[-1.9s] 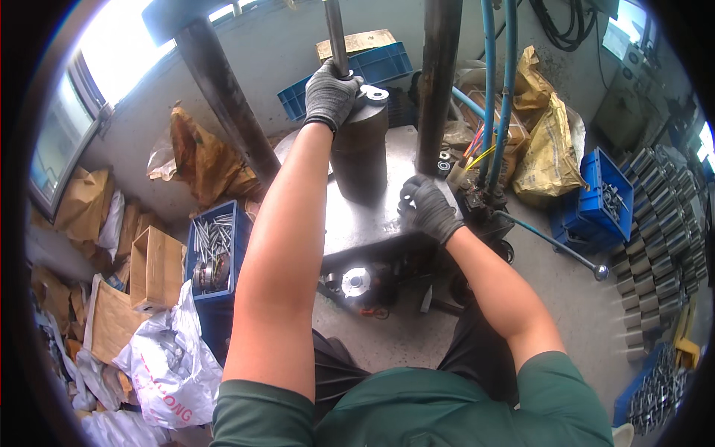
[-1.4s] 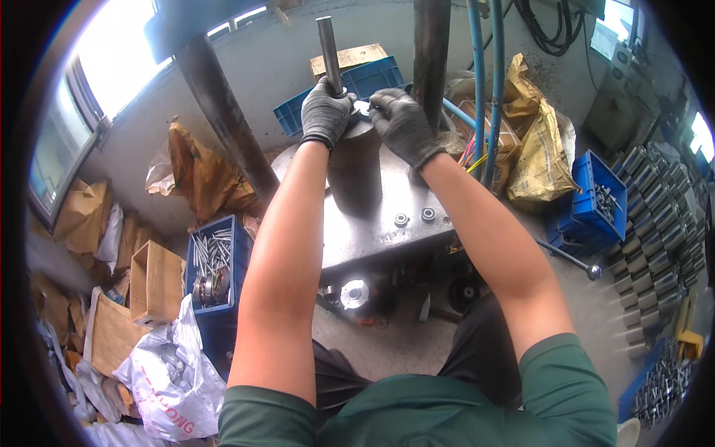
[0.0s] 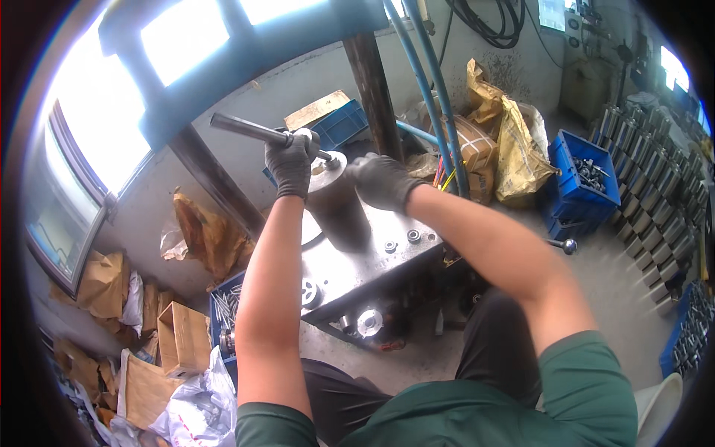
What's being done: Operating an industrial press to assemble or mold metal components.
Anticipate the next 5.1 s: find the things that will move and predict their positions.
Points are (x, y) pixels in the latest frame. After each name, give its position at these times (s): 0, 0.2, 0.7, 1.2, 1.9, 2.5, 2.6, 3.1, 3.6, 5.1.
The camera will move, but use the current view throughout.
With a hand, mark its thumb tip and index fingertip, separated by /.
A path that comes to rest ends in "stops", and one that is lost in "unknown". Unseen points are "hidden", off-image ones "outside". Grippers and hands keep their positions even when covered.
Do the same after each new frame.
steel sleeve tube: (250, 130) (253, 121) (252, 120) (251, 112) (297, 72) (281, 77) stops
shaft with fitted rotor: (307, 144) (307, 142) (306, 142) (305, 139) (323, 126) (314, 128) (321, 127) (319, 128) stops
press lever with ball knob: (551, 242) (539, 235) (506, 213) (496, 184) (508, 207) (506, 232) (510, 234) (517, 251) (515, 248) (512, 215)
left hand: (306, 132)/(295, 132) (301, 132)/(294, 130) (303, 131)/(299, 131) (300, 124)/(292, 122) (322, 110)/(316, 107) (315, 115)/(306, 110) stops
right hand: (360, 177)/(353, 173) (452, 218)/(446, 215) (520, 185)/(518, 175) (475, 117)/(485, 107) (510, 165)/(517, 163) (539, 259)/(526, 243) (542, 259)/(530, 245) (551, 295)/(548, 294) (548, 293)/(546, 289) (538, 181)/(530, 164)

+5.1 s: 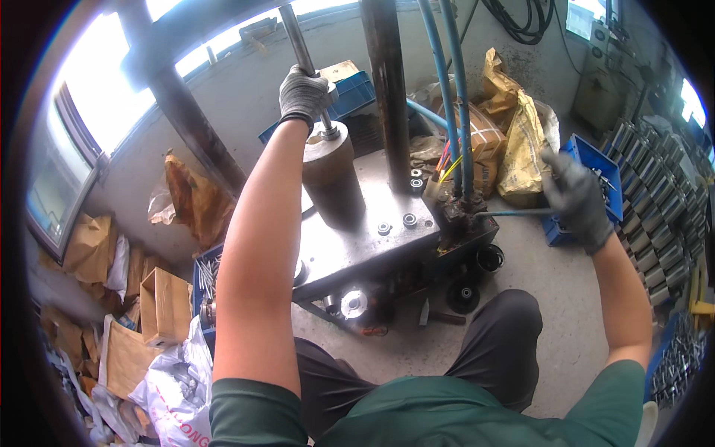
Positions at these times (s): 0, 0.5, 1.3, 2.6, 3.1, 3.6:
steel sleeve tube: (298, 40) (305, 39) (303, 36) (271, 59) (246, 172) hidden
shaft with fitted rotor: (323, 97) (326, 97) (328, 97) (304, 111) (325, 174) (343, 260)
press lever with ball knob: (518, 212) (517, 245) (520, 247) (498, 171) (513, 196) (492, 227)
left hand: (328, 79)/(320, 74) (328, 79)/(319, 75) (328, 79)/(321, 76) (309, 86)/(305, 84) (299, 167)/(294, 147) (359, 267)/(360, 252)
right hand: (556, 182)/(549, 163) (544, 296)/(542, 289) (545, 299)/(542, 292) (508, 126)/(515, 125) (523, 148)/(528, 146) (523, 217)/(529, 213)

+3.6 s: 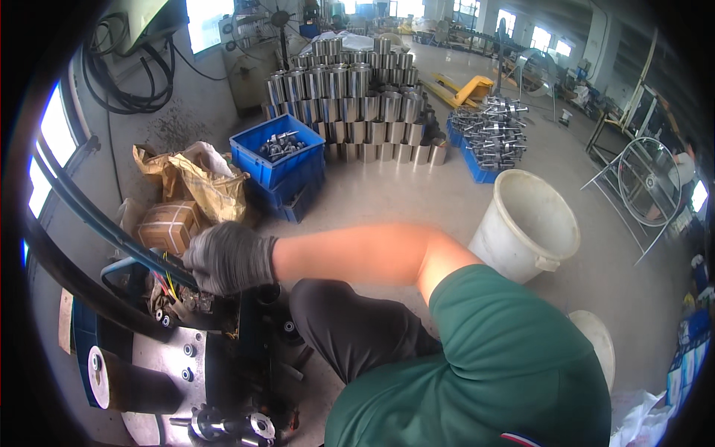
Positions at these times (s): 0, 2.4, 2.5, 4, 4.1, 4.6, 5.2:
press lever with ball knob: (212, 297) (235, 264) stops
left hand: (217, 415)/(205, 406) (276, 405)/(272, 397) (280, 396)/(276, 388) outside outside outside outside
right hand: (204, 275)/(206, 266) (395, 218)/(395, 218) (387, 243)/(386, 242) (271, 295)/(273, 295) (273, 288)/(275, 289) (270, 298)/(271, 299) (221, 348)/(213, 348)

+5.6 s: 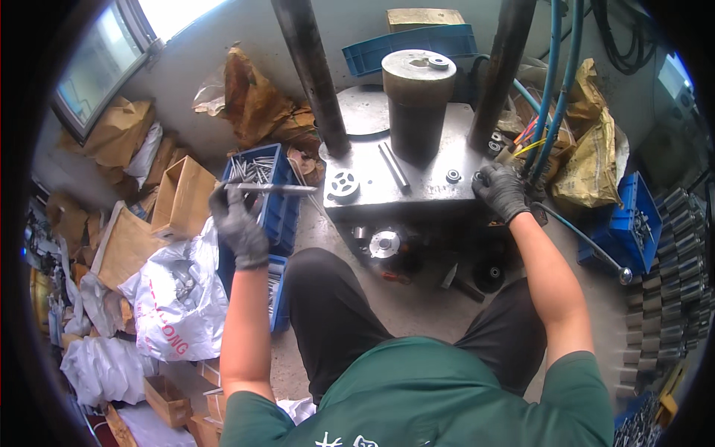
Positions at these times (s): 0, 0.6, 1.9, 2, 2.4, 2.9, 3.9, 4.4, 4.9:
steel sleeve tube: (393, 165) (393, 165) (393, 165) (393, 165) (393, 165) (393, 165) (387, 172) (377, 145) outside
bare steel shaft: (271, 189) (322, 164) (333, 145) (336, 145) (347, 171) (461, 227) (413, 227) (398, 198) (378, 41)
round slotted metal rotor: (343, 186) (343, 186) (338, 182) (340, 181) (343, 181) (370, 199) (421, 236) (412, 211) (398, 54)
small ball bearing: (479, 177) (485, 176) hidden hidden hidden hidden (401, 205) (392, 185) (368, 21)
left hand: (231, 186)/(234, 182) (299, 131)/(293, 130) (364, 184)/(344, 159) (367, 187)/(350, 163) (363, 186)/(358, 167) (440, 230)/(450, 212) (418, 216)/(422, 225) (408, 202)/(410, 198) (389, 35)/(389, 33)
right hand: (477, 182)/(484, 174) (480, 182)/(484, 174) (322, 151)/(333, 135) (318, 146)/(333, 140) (345, 175)/(343, 174) (438, 227)/(433, 209) (475, 224)/(465, 213) (456, 249)/(450, 242) (470, 258)/(452, 233)

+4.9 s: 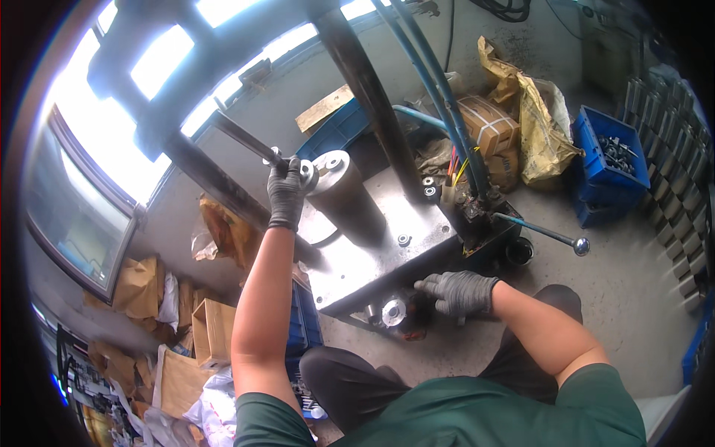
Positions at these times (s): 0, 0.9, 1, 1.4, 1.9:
steel sleeve tube: (244, 136) (272, 100) (271, 101) (291, 107) (292, 103)
bare steel shaft: (290, 168) (307, 146) (307, 147) hidden hidden
round slotted metal rotor: (304, 175) (317, 155) stops
small ball bearing: (274, 156) (294, 129) (293, 130) (308, 138) hidden
left hand: (295, 158)/(295, 156) (317, 151)/(317, 148) (320, 150)/(320, 144) (327, 138)/(314, 133) (310, 132)/(309, 131)
right hand: (443, 303)/(423, 288) (460, 305)/(450, 293) (472, 293)/(458, 280) (574, 256)/(562, 240) (564, 298)/(575, 287)

